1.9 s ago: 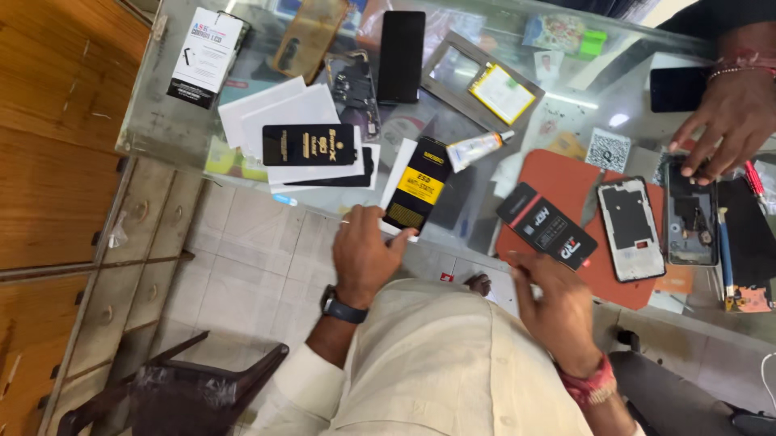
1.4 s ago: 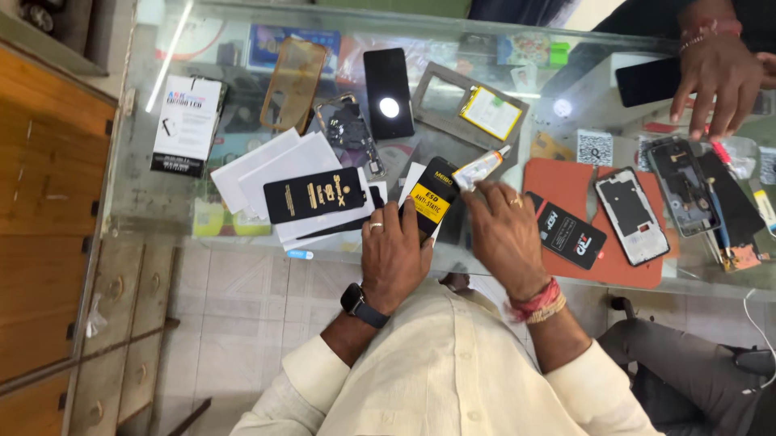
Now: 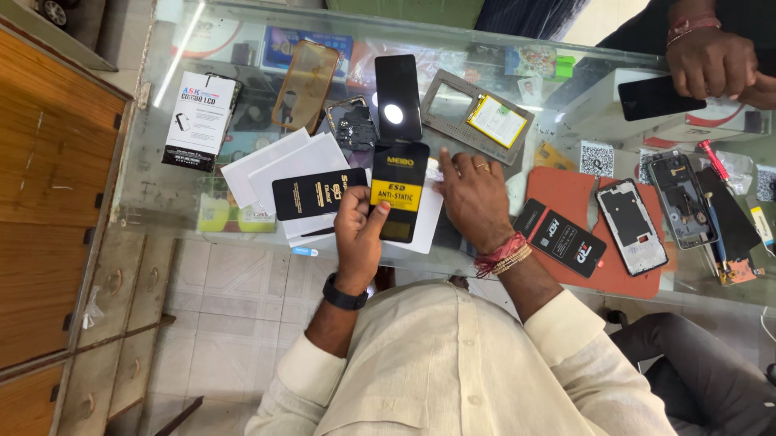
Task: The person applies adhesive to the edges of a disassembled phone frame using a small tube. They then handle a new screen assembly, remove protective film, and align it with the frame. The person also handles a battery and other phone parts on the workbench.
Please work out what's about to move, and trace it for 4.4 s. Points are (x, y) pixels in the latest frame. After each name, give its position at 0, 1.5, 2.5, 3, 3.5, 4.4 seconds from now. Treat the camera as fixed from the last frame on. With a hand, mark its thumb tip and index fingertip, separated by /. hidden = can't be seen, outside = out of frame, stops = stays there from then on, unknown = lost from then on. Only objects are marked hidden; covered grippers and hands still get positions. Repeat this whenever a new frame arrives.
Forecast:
black and yellow MEIBO screen protector: (396, 193) (505, 302) (523, 245) (477, 195) (423, 226) (420, 216)
left hand: (385, 200)/(380, 195) (466, 323)/(489, 266) (483, 243)/(508, 212) (448, 229)/(459, 171) (397, 250)/(405, 201) (493, 275)/(502, 223)
right hand: (438, 182)/(443, 148) (547, 324)/(533, 316) (568, 293)/(570, 293) (559, 299)/(564, 295) (536, 270)/(567, 219) (549, 291)/(550, 281)

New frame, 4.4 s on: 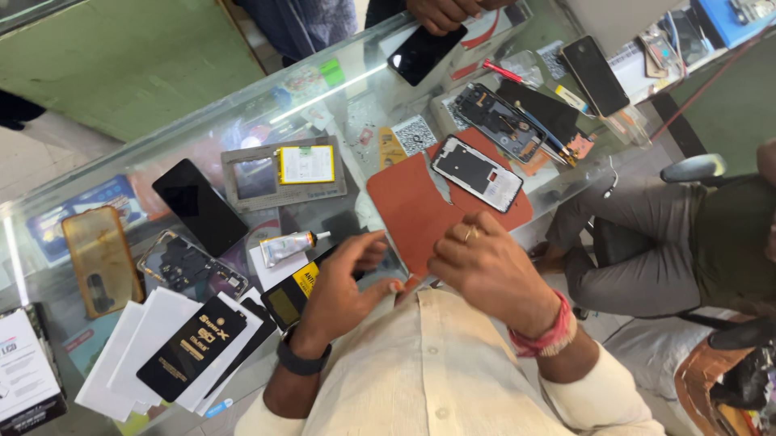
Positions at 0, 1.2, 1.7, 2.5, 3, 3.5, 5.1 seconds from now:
replacement phone screen with black front and orange back: hidden (521, 229) (535, 226) (550, 236) (544, 237) (596, 219) (602, 191)
left hand: (401, 289)/(382, 234) (506, 289)/(458, 204) (467, 271)/(435, 222) (490, 257)/(489, 243) (464, 259)/(461, 249) (451, 312)/(429, 253) outside
right hand: (449, 275)/(443, 266) (497, 290)/(489, 222) (516, 280)/(503, 210) (537, 286)/(522, 216) (528, 291)/(509, 221) (575, 266)/(567, 190) (607, 231)/(582, 171)

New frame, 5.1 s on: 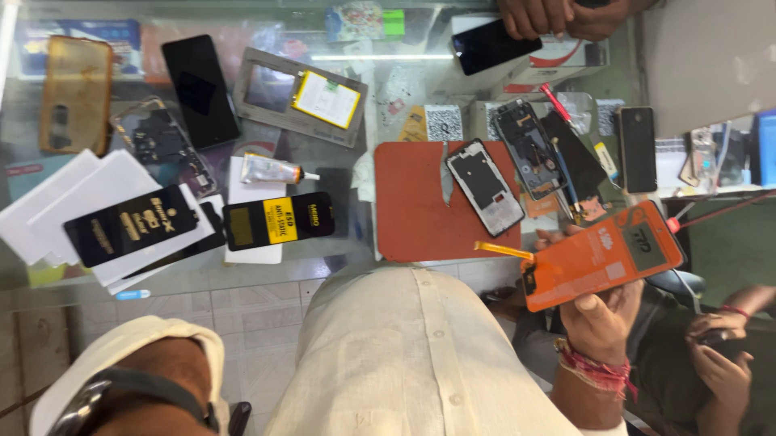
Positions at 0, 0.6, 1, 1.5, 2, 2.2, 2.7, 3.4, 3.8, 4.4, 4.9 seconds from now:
replacement phone screen with black front and orange back: (600, 256) (591, 246) (572, 245) (567, 240) (564, 237) (593, 227) (600, 245) (594, 248) (597, 255) (579, 255) (581, 255)
left hand: outside outside outside/(141, 302) (265, 251)/(255, 205) (249, 248)/(231, 192) (307, 250)/(284, 188) (422, 211)/(411, 152) (450, 143)/(441, 126) (446, 140)/(439, 127) (431, 124)/(432, 132) (412, 114)/(432, 140)
right hand: (582, 297)/(586, 232) (579, 284)/(589, 229) (572, 279)/(581, 225) (567, 266)/(561, 213) (561, 260)/(560, 204) (584, 260)/(593, 213) (614, 267)/(583, 223) (618, 270)/(582, 229) (622, 277)/(584, 234) (606, 275)/(562, 235) (608, 276)/(562, 238)

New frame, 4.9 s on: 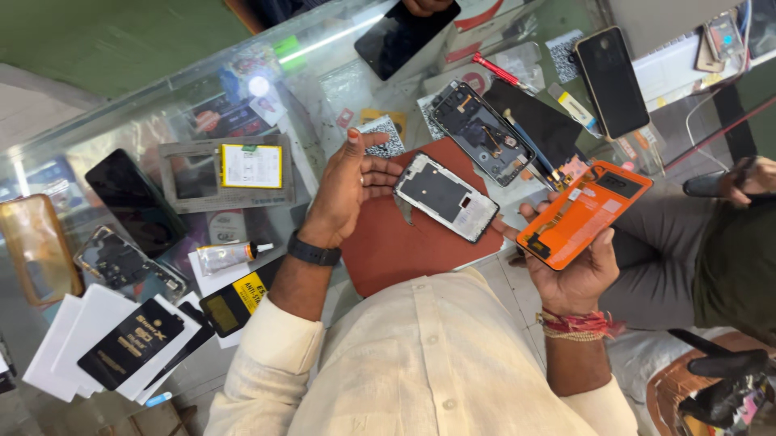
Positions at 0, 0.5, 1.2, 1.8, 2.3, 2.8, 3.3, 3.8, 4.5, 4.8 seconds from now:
replacement phone screen with black front and orange back: (583, 214) (580, 212) (570, 213) (558, 213) (531, 211) (526, 215) (509, 232) (521, 241) (549, 221) (560, 201)
silver and black phone frame: (446, 197) (448, 194) (448, 193) (436, 190) (410, 181) (397, 181) (375, 179) (331, 158) (355, 191) (365, 191)
left hand: (350, 134)/(389, 141) (343, 153)/(397, 154) (358, 174)/(403, 164) (345, 182)/(405, 152) (340, 181)/(373, 134) (347, 187)/(379, 147) (320, 185)/(349, 139) (267, 164)/(305, 127) (312, 207)/(338, 161) (341, 207)/(354, 146)
right hand: (616, 232)/(558, 199) (609, 231)/(557, 194) (599, 231)/(550, 192) (586, 234)/(544, 188) (561, 235)/(511, 185) (562, 240)/(503, 189) (537, 264)/(490, 206) (532, 294)/(504, 211) (540, 277)/(554, 187) (538, 255)/(554, 172)

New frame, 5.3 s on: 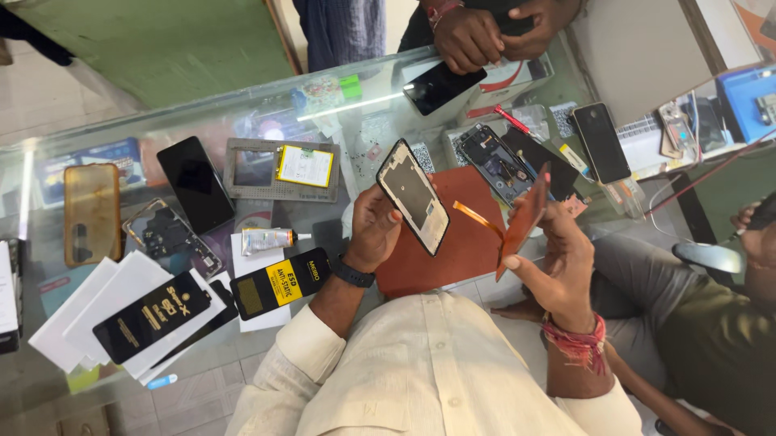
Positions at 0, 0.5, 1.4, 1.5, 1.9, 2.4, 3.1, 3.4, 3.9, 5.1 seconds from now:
replacement phone screen with black front and orange back: (524, 222) (503, 236) (506, 230) (513, 229) (530, 223) (507, 222) (521, 216) (522, 217) (504, 215) (471, 211)
silver and black phone frame: (412, 196) (428, 205) (444, 213) (456, 211) (489, 214) (476, 216) (487, 211) (486, 211) (469, 209) (457, 212)
left hand: (397, 217)/(413, 175) (418, 228)/(427, 182) (443, 230)/(444, 184) (457, 225)/(456, 181) (494, 216)/(492, 183) (473, 215)/(482, 186) (489, 201)/(491, 186) (484, 195)/(491, 190) (466, 204)/(477, 179) (454, 210)/(469, 175)
right hand: (504, 258)/(523, 206) (484, 264)/(502, 218) (494, 263)/(502, 220) (508, 256)/(504, 217) (535, 243)/(517, 213) (502, 250)/(504, 217) (545, 221)/(514, 207) (551, 220)/(512, 202) (497, 238)/(498, 209) (460, 236)/(483, 198)

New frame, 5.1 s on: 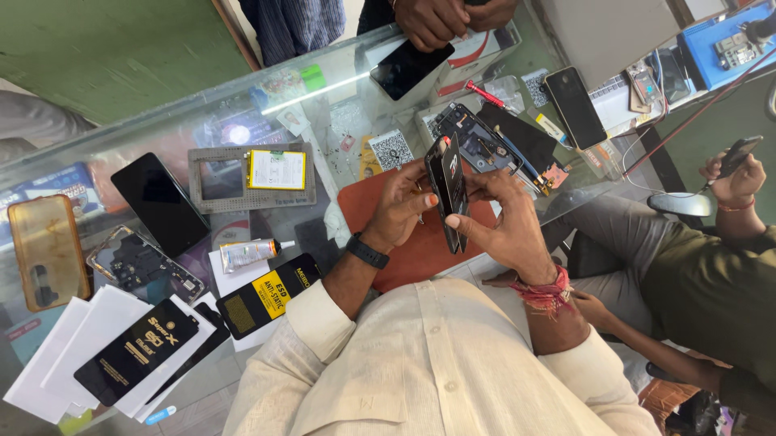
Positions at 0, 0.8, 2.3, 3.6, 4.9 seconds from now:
replacement phone screen with black front and orange back: (455, 194) (449, 191) (418, 176) (441, 187) (416, 202)
silver and black phone frame: (440, 196) (440, 194) (416, 179) (437, 191) (414, 205)
left hand: (438, 195)/(448, 156) (437, 196)/(448, 160) (383, 156)/(435, 135) (423, 193)/(448, 146) (393, 187)/(389, 175)
right hand: (447, 220)/(464, 178) (441, 224)/(463, 182) (446, 219)/(459, 204) (462, 214)/(453, 208) (442, 223)/(449, 208)

